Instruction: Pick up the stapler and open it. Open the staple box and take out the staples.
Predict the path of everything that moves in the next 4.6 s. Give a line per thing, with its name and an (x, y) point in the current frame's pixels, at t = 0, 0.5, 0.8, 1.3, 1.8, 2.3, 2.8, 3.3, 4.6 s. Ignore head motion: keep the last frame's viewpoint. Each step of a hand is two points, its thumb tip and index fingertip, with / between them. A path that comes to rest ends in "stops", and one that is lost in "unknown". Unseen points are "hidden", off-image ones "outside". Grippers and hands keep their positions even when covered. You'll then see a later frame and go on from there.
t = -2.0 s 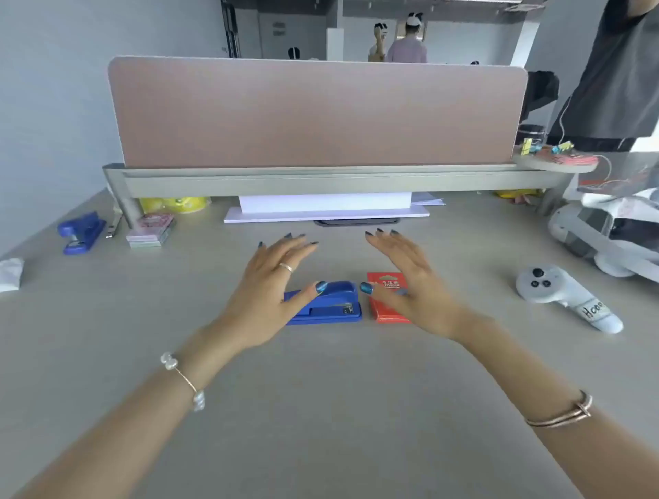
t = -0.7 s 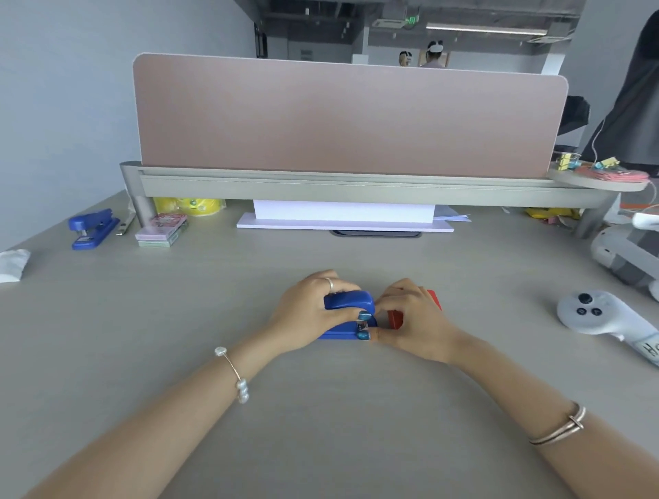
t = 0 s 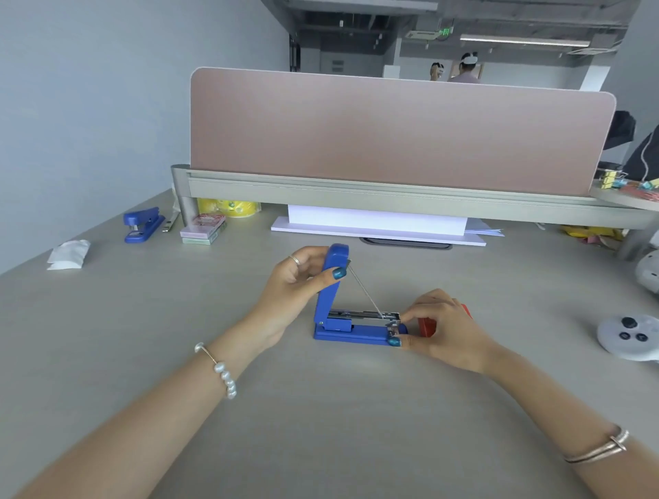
blue stapler: (350, 319) (339, 324) (332, 326) (340, 321) stops
red staple box: (444, 323) (444, 323) (444, 323) (444, 323) (442, 326) (448, 311) (435, 299) (453, 307) (446, 305)
left hand: (341, 271)/(342, 252) (270, 303)/(270, 283) (268, 326)/(278, 303) (331, 306)/(336, 276) (425, 352)/(425, 297) (461, 346)/(426, 278) (460, 334)/(437, 280) (471, 343)/(453, 277) (466, 342)/(445, 276)
right hand: (393, 342)/(398, 331) (394, 342)/(397, 331) (393, 343)/(399, 333) (410, 334)/(401, 293) (422, 342)/(437, 305) (433, 307)/(429, 298) (447, 300)/(443, 277) (465, 297)/(453, 292) (468, 290)/(483, 299)

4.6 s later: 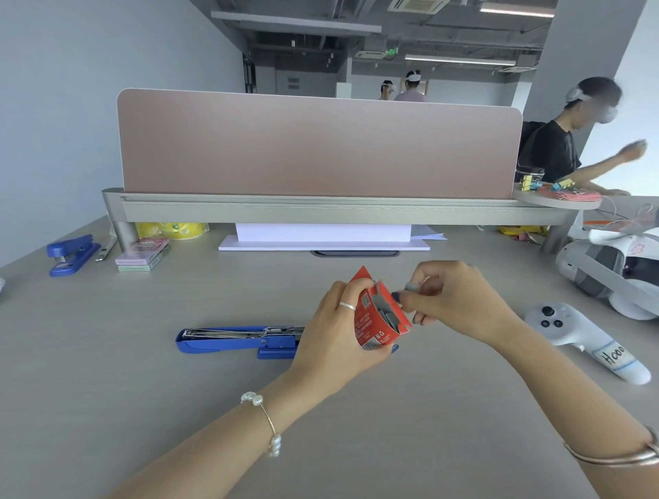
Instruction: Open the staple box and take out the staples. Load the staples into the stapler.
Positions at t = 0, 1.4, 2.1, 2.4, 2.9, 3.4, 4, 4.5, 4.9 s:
red staple box: (378, 313) (384, 318) (406, 343) (402, 345) (384, 347) stops
silver strip of staples: (410, 289) (390, 285) (386, 293) (380, 299) (322, 311) (323, 323) (327, 328) stops
left hand: (401, 346)/(377, 284) (408, 344)/(385, 285) (419, 373)/(398, 312) (410, 368)/(403, 315) (318, 313)/(327, 302) (308, 323)/(322, 314) (313, 330)/(326, 319) stops
right hand: (399, 296)/(413, 304) (388, 295)/(393, 298) (388, 297)/(383, 296) (383, 304)/(382, 307) (326, 322)/(323, 317) (339, 319)/(343, 315) (339, 312)/(342, 311) (331, 331)/(330, 328) (342, 330)/(331, 330)

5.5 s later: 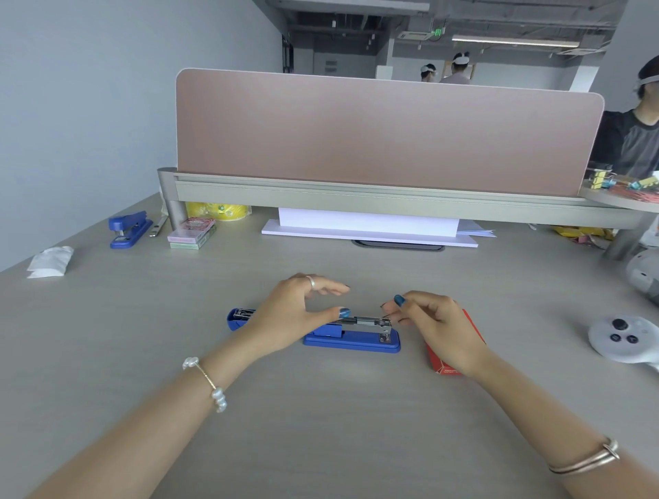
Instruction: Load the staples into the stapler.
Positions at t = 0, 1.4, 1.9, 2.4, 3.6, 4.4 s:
blue stapler: (324, 331) (325, 329) (323, 331) (325, 331) (336, 325) (330, 327)
left hand: (340, 310)/(352, 287) (263, 332)/(268, 308) (266, 336)/(268, 313) (264, 334)/(269, 313) (292, 294)/(287, 253) (292, 294)/(286, 252)
right hand: (400, 301)/(383, 313) (395, 338)/(392, 323) (392, 337)/(386, 332) (389, 333)/(389, 331) (400, 313)/(402, 309) (392, 307)/(390, 307)

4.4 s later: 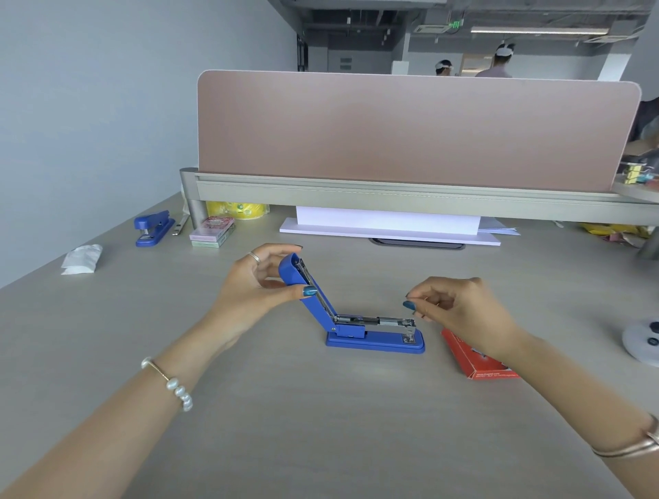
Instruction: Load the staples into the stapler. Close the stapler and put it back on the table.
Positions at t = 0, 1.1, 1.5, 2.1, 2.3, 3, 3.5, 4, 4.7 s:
blue stapler: (352, 326) (352, 328) (352, 329) (352, 329) (352, 330) (367, 323) (386, 329) (386, 333) (377, 330)
red staple box: (480, 354) (480, 354) (480, 354) (480, 354) (480, 354) (480, 354) (480, 354) (480, 354) (491, 344)
left hand: (312, 292)/(306, 250) (310, 292)/(302, 250) (310, 292)/(302, 249) (312, 292)/(303, 250) (310, 293)/(303, 249) (352, 289)/(352, 278) (399, 320)/(406, 295) (396, 328)/(400, 300) (364, 323)/(379, 307)
right hand: (412, 307)/(411, 306) (411, 319)/(387, 303) (405, 315)/(381, 303) (404, 324)/(377, 308) (403, 331)/(378, 302) (420, 350)/(409, 334) (417, 352)/(409, 334) (417, 352)/(413, 339) (490, 380)/(476, 313)

